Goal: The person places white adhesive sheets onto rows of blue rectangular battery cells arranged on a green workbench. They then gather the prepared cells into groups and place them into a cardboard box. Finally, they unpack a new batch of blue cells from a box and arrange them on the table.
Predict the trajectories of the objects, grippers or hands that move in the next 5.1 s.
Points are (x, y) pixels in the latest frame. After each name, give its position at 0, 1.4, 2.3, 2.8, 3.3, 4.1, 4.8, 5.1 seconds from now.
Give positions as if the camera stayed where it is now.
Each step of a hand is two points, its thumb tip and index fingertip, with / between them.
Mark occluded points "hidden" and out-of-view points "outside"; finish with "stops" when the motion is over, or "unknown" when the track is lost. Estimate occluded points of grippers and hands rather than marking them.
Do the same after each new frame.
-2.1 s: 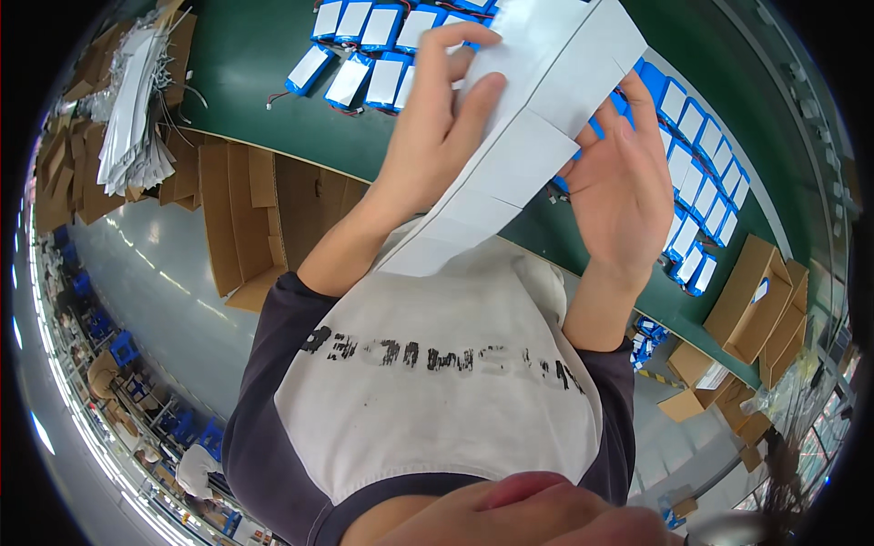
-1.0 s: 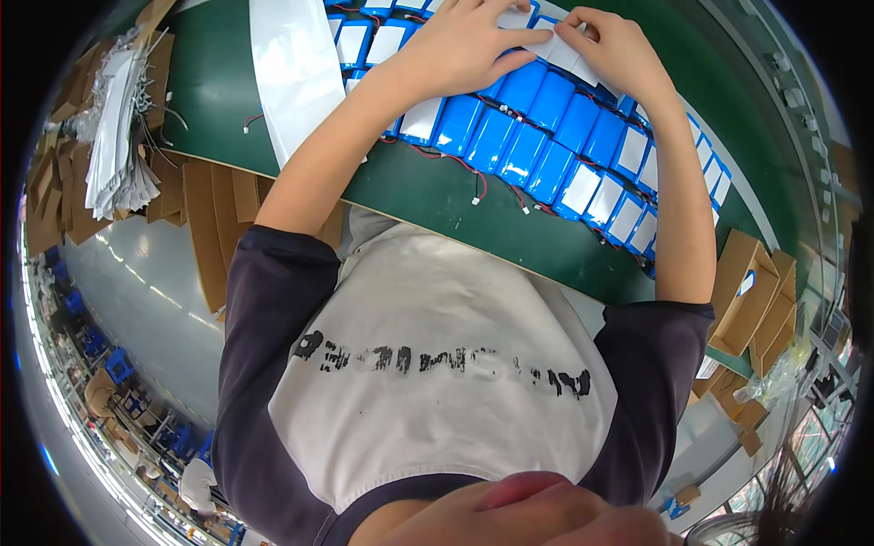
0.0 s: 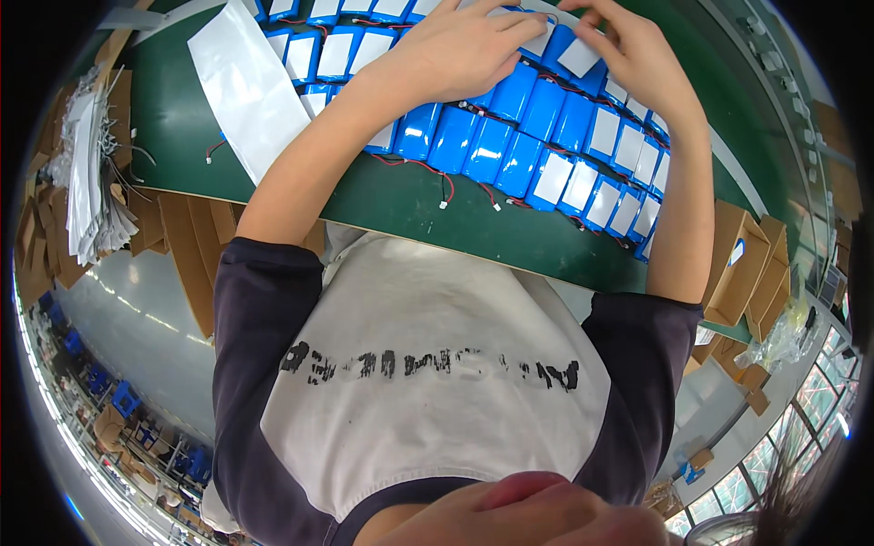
long white adhesive backing sheet: (249, 85) (249, 85) (249, 85) (249, 85) (249, 85) (249, 85) (249, 85) (491, 72)
strip of white adhesive pads: (549, 14) (600, 55) hidden hidden hidden hidden hidden hidden
left hand: (511, 52)/(538, 26) (563, 74)/(557, 65) (568, 119)/(574, 81) (554, 131)/(581, 117) (322, 71)/(327, 29) (274, 169)/(256, 149) (224, 146)/(199, 129) (420, 192)/(420, 167)
right hand: (582, 27)/(574, 5) (617, 59)/(619, 49) (597, 87)/(599, 77) (593, 111)/(595, 104) (606, 97)/(614, 82) (431, 177)/(428, 121) (432, 178)/(425, 144) (447, 158)/(448, 103)

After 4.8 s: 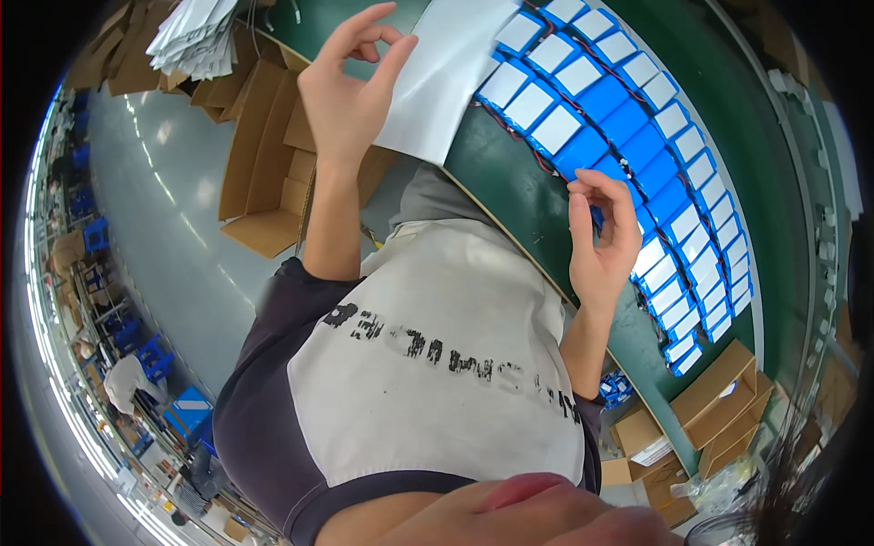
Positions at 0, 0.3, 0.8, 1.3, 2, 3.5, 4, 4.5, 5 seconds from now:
long white adhesive backing sheet: (444, 68) (670, 156) (637, 167) (561, 120) (511, 74) hidden hidden hidden hidden
short strip of white adhesive pads: hidden hidden hidden hidden (538, 148) (677, 252) (637, 245) (637, 238) (632, 237)
small white adhesive pad with dark back: hidden (489, 60) (489, 60) (489, 60) hidden (476, 62) (458, 14) outside outside
blue battery cell with white pad: (433, 60) (433, 60) (433, 60) (433, 60) hidden hidden (476, 34) (460, 27) (453, 50)
left hand: (410, 49)/(397, 17) (575, 207)/(607, 189) (564, 159)/(565, 167) (547, 107)/(552, 134) (488, 80)/(474, 23) (466, 81)/(486, 45) (440, 12)/outside (444, 2)/outside outside
right hand: (569, 201)/(583, 172) (607, 195)/(619, 154) (654, 185)/(653, 163) (561, 200)/(638, 157) (568, 195)/(588, 139) (696, 247)/(697, 246) (647, 224)/(647, 223) (634, 226)/(655, 229) (636, 242)/(648, 223)

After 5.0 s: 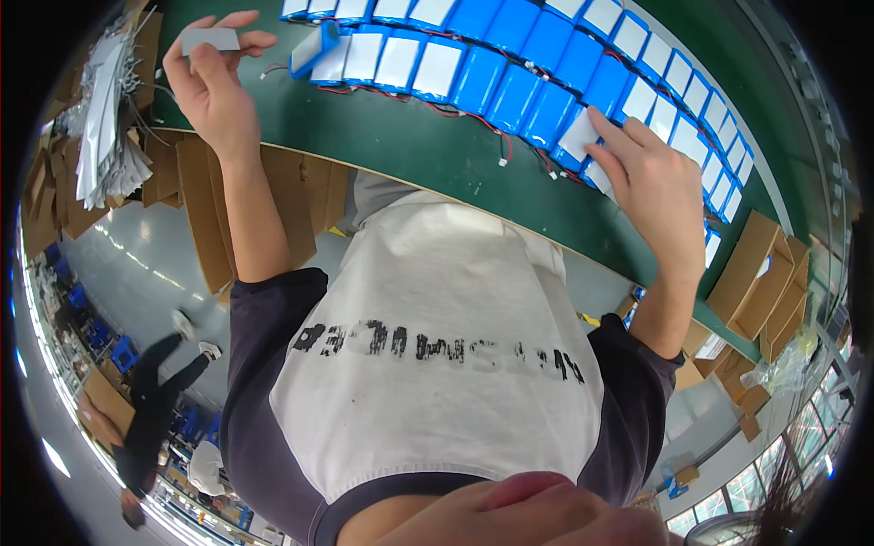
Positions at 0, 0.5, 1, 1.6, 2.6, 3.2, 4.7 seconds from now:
short strip of white adhesive pads: (587, 143) (585, 128) (536, 135) (534, 106) (504, 24) (531, 33) (561, 38)
small white adhesive pad with dark back: (209, 41) (486, 74) (484, 98) (482, 81) (481, 80) (481, 80) hidden
left hand: (202, 48)/(215, 20) (475, 75)/(487, 62) (480, 95)/(498, 23) (440, 101)/(471, 82) (457, 48)/(469, 10) (480, 51)/(492, 10) (498, 59)/(538, 24)
right hand: (594, 147)/(599, 120) (596, 101)/(587, 81) (498, 90)/(505, 80) (500, 60)/(512, 62) outside (523, 0)/outside (571, 26)/(579, 25)

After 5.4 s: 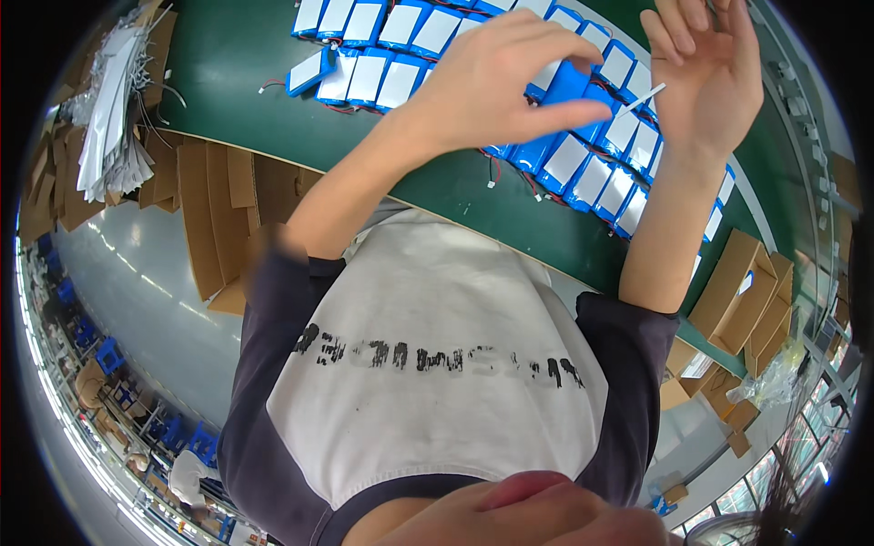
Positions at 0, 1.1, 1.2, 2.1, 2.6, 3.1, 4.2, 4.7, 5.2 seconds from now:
long white sheet of adhesive pads: hidden hidden hidden hidden hidden (555, 61) (498, 55) (433, 133) (301, 74)
strip of white adhesive pads: hidden hidden hidden hidden hidden hidden hidden (526, 12) (667, 76)
left hand: (594, 118)/(592, 75) (139, 80)/(135, 81) (144, 81)/(139, 81) unknown
right hand: (745, 9)/outside outside outside outside/(670, 11) unknown

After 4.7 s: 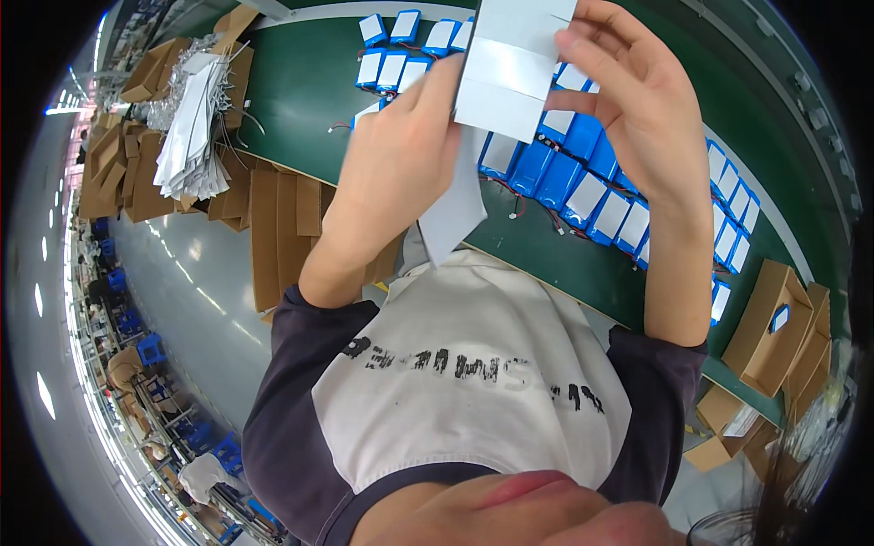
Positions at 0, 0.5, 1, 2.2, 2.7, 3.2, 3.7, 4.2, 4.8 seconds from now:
long white sheet of adhesive pads: (462, 171) (361, 121) stops
strip of white adhesive pads: (512, 66) (651, 99) (575, 193) (618, 159) (594, 106) (601, 127) (588, 133) stops
left hand: (459, 127)/(465, 73) (342, 81)/(338, 56) (472, 166)/(492, 143) (527, 216)/(553, 193) (565, 167)/(571, 130) (534, 176)/(546, 163) (563, 193)/(578, 175) (566, 181)/(580, 151) (563, 142)/(571, 85)
right hand: (563, 27)/(551, 7) (651, 51)/(633, 49) (543, 154)/(552, 158) (613, 125)/(608, 106) (606, 102)/(604, 71) (608, 110)/(594, 99) (589, 114)/(581, 98) (604, 105)/(600, 88) (651, 107)/(651, 85)

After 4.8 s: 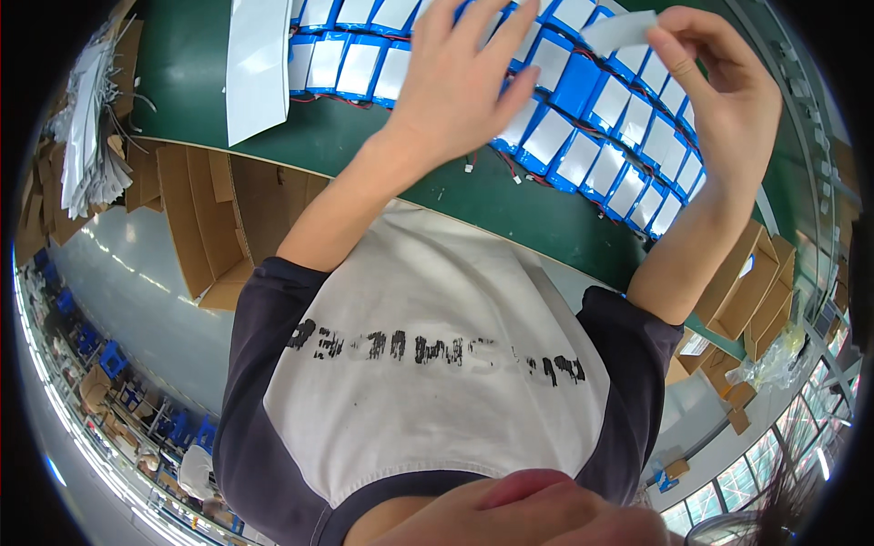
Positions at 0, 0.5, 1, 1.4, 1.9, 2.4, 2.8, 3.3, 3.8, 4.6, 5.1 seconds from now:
blue battery cell with white pad: hidden hidden hidden (248, 67) (248, 67) (248, 67) (268, 73) (291, 83) (300, 91) (526, 192) hidden
stack of blue battery cells: hidden hidden hidden hidden hidden hidden hidden (651, 250) (653, 219) (595, 185) (748, 291)
left hand: (522, 73)/(542, 6) (544, 122)/(564, 100) (320, 96)/(322, 31) (67, 181)/(66, 167) unknown
right hand: (650, 48)/(653, 24) (589, 76)/(598, 68) (606, 52)/(616, 59) (623, 43)/(635, 51) (627, 43)/(634, 48) (669, 76)/(673, 67) (686, 231)/(703, 220) (630, 241)/(667, 229) (624, 226)/(666, 195) (677, 208)/(631, 139) (770, 325)/(775, 280)

